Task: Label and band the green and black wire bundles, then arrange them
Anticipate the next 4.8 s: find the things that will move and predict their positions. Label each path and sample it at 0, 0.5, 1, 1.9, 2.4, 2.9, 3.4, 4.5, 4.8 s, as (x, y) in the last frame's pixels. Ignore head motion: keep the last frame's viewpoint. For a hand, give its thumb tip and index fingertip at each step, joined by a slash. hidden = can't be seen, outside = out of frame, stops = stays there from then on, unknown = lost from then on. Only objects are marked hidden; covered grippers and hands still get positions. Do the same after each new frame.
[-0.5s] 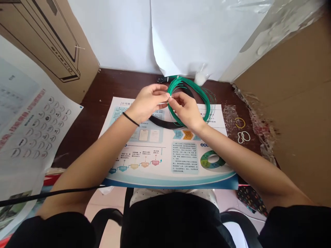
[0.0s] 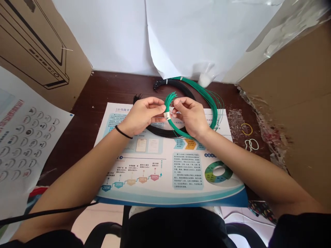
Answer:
left hand: (168, 107)/(165, 106) (166, 105)/(165, 108) (167, 105)/(164, 108) (174, 113)/(170, 107) (169, 112)/(165, 107) (168, 112)/(164, 104) (167, 110)/(162, 103) stops
right hand: (171, 100)/(174, 104) (172, 101)/(176, 106) (174, 98)/(177, 102) (165, 103)/(171, 108) (167, 102)/(173, 108) (168, 102)/(173, 106) (170, 107)/(175, 105) (165, 104)/(171, 107) (169, 107)/(176, 106)

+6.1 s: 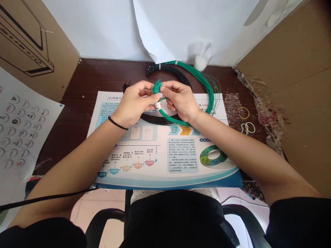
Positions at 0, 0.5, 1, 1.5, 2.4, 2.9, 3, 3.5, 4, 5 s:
right hand: (155, 85)/(161, 87) (159, 86)/(164, 92) (158, 83)/(167, 89) (157, 87)/(159, 92) (156, 89)/(171, 94) (155, 87)/(163, 91) (155, 88)/(163, 92) (155, 87)/(163, 92) (157, 85)/(162, 90) (159, 88)/(168, 88)

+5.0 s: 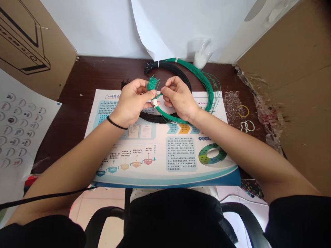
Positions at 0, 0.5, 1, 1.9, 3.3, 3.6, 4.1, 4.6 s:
right hand: (157, 86)/(167, 86) (155, 85)/(162, 91) (157, 82)/(160, 87) (157, 75)/(164, 90) (155, 82)/(160, 86) (157, 81)/(163, 88) (156, 81)/(161, 84) (156, 82)/(158, 87)

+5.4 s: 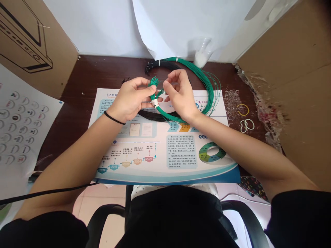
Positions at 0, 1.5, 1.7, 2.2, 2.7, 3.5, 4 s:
green wire bundle: (210, 95) (205, 91) (206, 92) (196, 95) (208, 91) (211, 85) (207, 87)
white paper label: (155, 103) (154, 83) (155, 84) (133, 129) (140, 115) (148, 101) (149, 95)
left hand: (157, 87)/(152, 87) (154, 82)/(153, 89) (154, 87)/(154, 92) (162, 86)/(160, 93) (150, 101)/(156, 104) (148, 98)/(146, 103) (151, 90)/(151, 94)
right hand: (164, 77)/(163, 77) (151, 93)/(162, 105) (154, 92)/(162, 105) (141, 137)/(153, 139) (160, 114)/(158, 116) (158, 103)/(155, 106) (156, 103)/(158, 105)

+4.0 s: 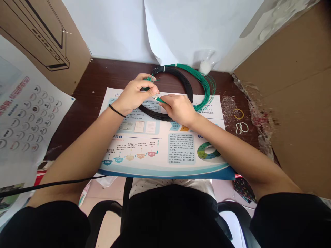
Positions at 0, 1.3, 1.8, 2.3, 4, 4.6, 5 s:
white paper label: (155, 96) (134, 60) (165, 75) (170, 74) (227, 80) stops
white rubber band: hidden (161, 91) hidden hidden hidden (158, 102) (153, 77)
left hand: (157, 91)/(157, 95) (138, 69)/(134, 68) (155, 84)/(165, 74) (161, 89)/(169, 70) (161, 94)/(165, 87) (132, 84)/(132, 83) (147, 83)/(148, 91)
right hand: (161, 103)/(162, 106) (163, 99)/(167, 105) (167, 88)/(168, 76) (171, 85)/(168, 85) (223, 83)/(234, 76) (164, 107)/(171, 109) (158, 91)/(159, 92)

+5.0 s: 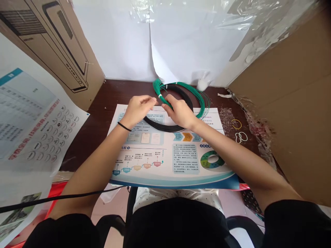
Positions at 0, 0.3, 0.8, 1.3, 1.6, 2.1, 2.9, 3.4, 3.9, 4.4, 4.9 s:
black wire bundle: (189, 104) (189, 104) (189, 104) (189, 104) (189, 104) (189, 104) (169, 129) (190, 110) (190, 110) (189, 112) (185, 112)
white rubber band: (160, 96) (160, 100) (158, 101) (114, 82) (141, 91) (166, 103) (240, 120) stops
white rubber band: (142, 111) (142, 111) (142, 111) (142, 111) (142, 111) (142, 112) (142, 113) (143, 112) (142, 109) (137, 107) (142, 101)
left hand: (154, 99)/(155, 106) (158, 102)/(159, 104) (152, 103)/(153, 106) (118, 86)/(117, 87) (141, 93)/(141, 94) (167, 104)/(166, 109) (141, 113)/(138, 113) (139, 112)/(140, 116) (137, 108)/(137, 111) (130, 103)/(130, 104) (140, 100)/(139, 102)
right hand: (163, 106)/(164, 107) (163, 109)/(164, 109) (161, 112)/(162, 113) (161, 121)/(161, 121) (158, 122)/(161, 117) (166, 104)/(170, 107) (172, 113)/(175, 116) (151, 122)/(152, 121) (151, 121)/(152, 122) (150, 127)/(151, 128) (142, 115)/(146, 111)

